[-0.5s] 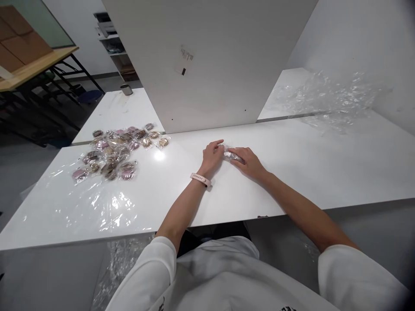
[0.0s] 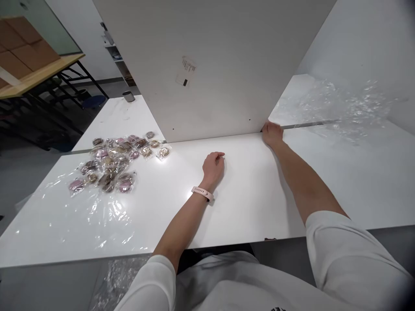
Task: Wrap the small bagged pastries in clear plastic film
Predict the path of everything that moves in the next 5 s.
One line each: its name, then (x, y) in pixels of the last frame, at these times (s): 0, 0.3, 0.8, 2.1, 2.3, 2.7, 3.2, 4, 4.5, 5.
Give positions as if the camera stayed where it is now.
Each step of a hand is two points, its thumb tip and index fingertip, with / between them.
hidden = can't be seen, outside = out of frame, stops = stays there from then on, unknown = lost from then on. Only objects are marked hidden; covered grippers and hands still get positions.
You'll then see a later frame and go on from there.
heap of clear plastic film: (347, 111) (345, 114) (338, 187) (387, 178) (396, 177) (362, 206) stops
clear plastic film sheet: hidden hidden hidden (236, 189) (224, 198) (216, 196) (222, 195) (214, 186) stops
pair of yellow bagged pastries: (163, 152) (163, 152) (163, 152) (163, 152) (163, 152) (163, 152) (163, 152) (160, 153) (147, 166) (170, 157)
left hand: (220, 160)/(224, 156) (219, 161)/(224, 157) (223, 161)/(226, 160) (175, 183)/(171, 185) (166, 205)/(161, 208) (155, 229)/(151, 232) (212, 185)/(215, 170) (166, 155)/(169, 150) (161, 168)/(156, 159) (168, 163)/(173, 151)
right hand: (268, 121)/(270, 114) (311, 131)/(317, 127) (242, 219)/(237, 200) (397, 166)/(409, 167) (371, 151)/(393, 136) (233, 151)/(234, 144) (220, 241)/(209, 217) (234, 207)/(228, 188) stops

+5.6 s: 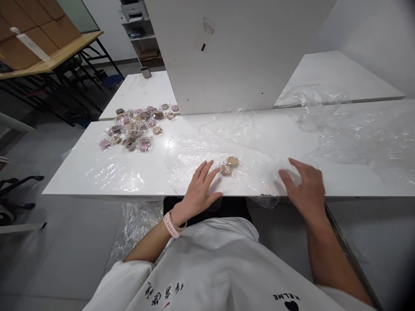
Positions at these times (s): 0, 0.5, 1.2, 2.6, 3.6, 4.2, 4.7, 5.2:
clear plastic film sheet: (227, 155) (225, 157) (237, 165) (226, 158) (225, 151) (228, 158) (227, 151) (228, 152)
pair of yellow bagged pastries: (229, 166) (229, 166) (231, 170) (227, 164) (226, 155) (228, 162) (228, 153) (229, 153)
left hand: (221, 192)/(222, 168) (172, 183)/(162, 177) (239, 165)/(236, 168) (220, 169)/(226, 167) (226, 158)/(227, 152) (234, 174)/(232, 150) (234, 148)/(226, 151) (228, 145)/(226, 143)
right hand: (279, 174)/(282, 161) (278, 181)/(280, 188) (256, 171)/(258, 168) (224, 153)/(217, 151) (226, 160)/(225, 153) (229, 167)/(227, 163) (229, 157)/(231, 148) (229, 146)/(239, 158)

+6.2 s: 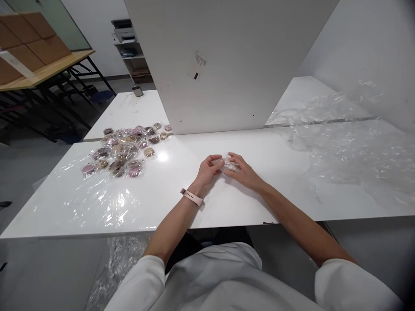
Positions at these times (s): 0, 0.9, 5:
clear plastic film sheet: (229, 165) (270, 123) hidden
pair of yellow bagged pastries: (229, 165) (270, 123) hidden
left hand: (226, 160)/(221, 158) (230, 165)/(232, 165) unknown
right hand: (225, 171)/(226, 164) (269, 121)/(274, 116) (228, 172)/(227, 139)

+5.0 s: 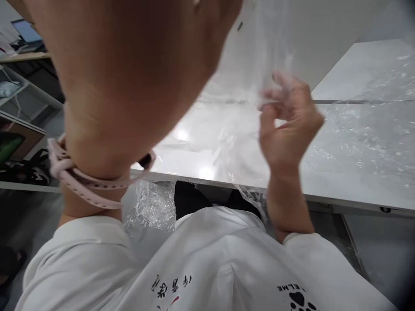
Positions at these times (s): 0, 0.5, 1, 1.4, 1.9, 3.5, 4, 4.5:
clear plastic film sheet: (259, 86) (238, 123) (226, 144) (236, 169) (242, 157) (239, 147) (237, 148) (244, 142)
pink and brown bagged pastry pair: hidden (162, 126) (162, 126) (162, 126) (162, 126) (247, 157) (249, 151) (249, 151)

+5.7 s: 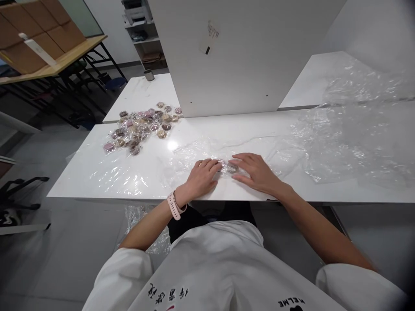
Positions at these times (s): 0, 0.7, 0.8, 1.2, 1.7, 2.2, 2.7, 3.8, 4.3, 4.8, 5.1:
clear plastic film sheet: (224, 161) (223, 151) (223, 151) (250, 154) (255, 164) (239, 162) (242, 169) (247, 148) (326, 93) (283, 94) (285, 93)
pink and brown bagged pastry pair: (224, 167) (223, 152) (222, 152) (239, 166) (237, 174) (239, 174) (241, 174) (247, 149) (326, 93) (283, 94) (285, 93)
left hand: (216, 173)/(222, 165) (210, 149)/(209, 149) (211, 140)/(211, 144) (239, 176)/(233, 169) (234, 183)/(236, 183) (241, 183)/(239, 183) (243, 184)/(242, 176) (245, 142)/(237, 147) (232, 139)/(236, 139) stops
right hand: (234, 172)/(229, 161) (232, 153)/(232, 158) (230, 158)/(229, 160) (236, 173)/(232, 173) (287, 176)/(289, 176) (224, 147)/(223, 145) (239, 187)/(241, 170) (246, 144)/(250, 135) (322, 86)/(332, 85) (279, 101)/(288, 91) (268, 164)/(272, 152)

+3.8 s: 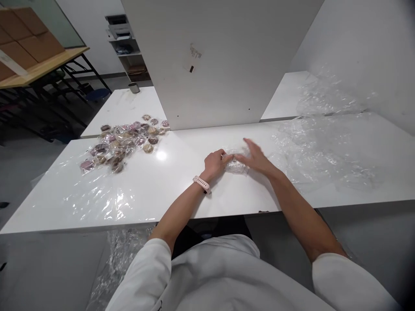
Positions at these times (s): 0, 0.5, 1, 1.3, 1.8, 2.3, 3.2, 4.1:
clear plastic film sheet: (236, 163) (299, 110) (264, 110) (265, 109) hidden hidden hidden hidden
pink and brown bagged pastry pair: (236, 164) (299, 110) (264, 110) (265, 109) hidden hidden hidden hidden
clear plastic film sheet: hidden hidden hidden hidden (233, 183) (220, 179) (208, 190) (212, 174)
left hand: (233, 155)/(226, 160) (221, 152)/(224, 151) (219, 153)/(224, 153) (221, 153)/(226, 152) (194, 163)/(191, 156) (178, 140)/(177, 140) (205, 194)/(202, 173) (165, 146)/(158, 136)
right hand: (234, 157)/(237, 147) (295, 103)/(303, 102) (260, 115)/(267, 106) (256, 175)/(259, 163) (286, 170)/(282, 163) (271, 188)/(266, 172) (223, 169)/(222, 171) (220, 166)/(217, 154)

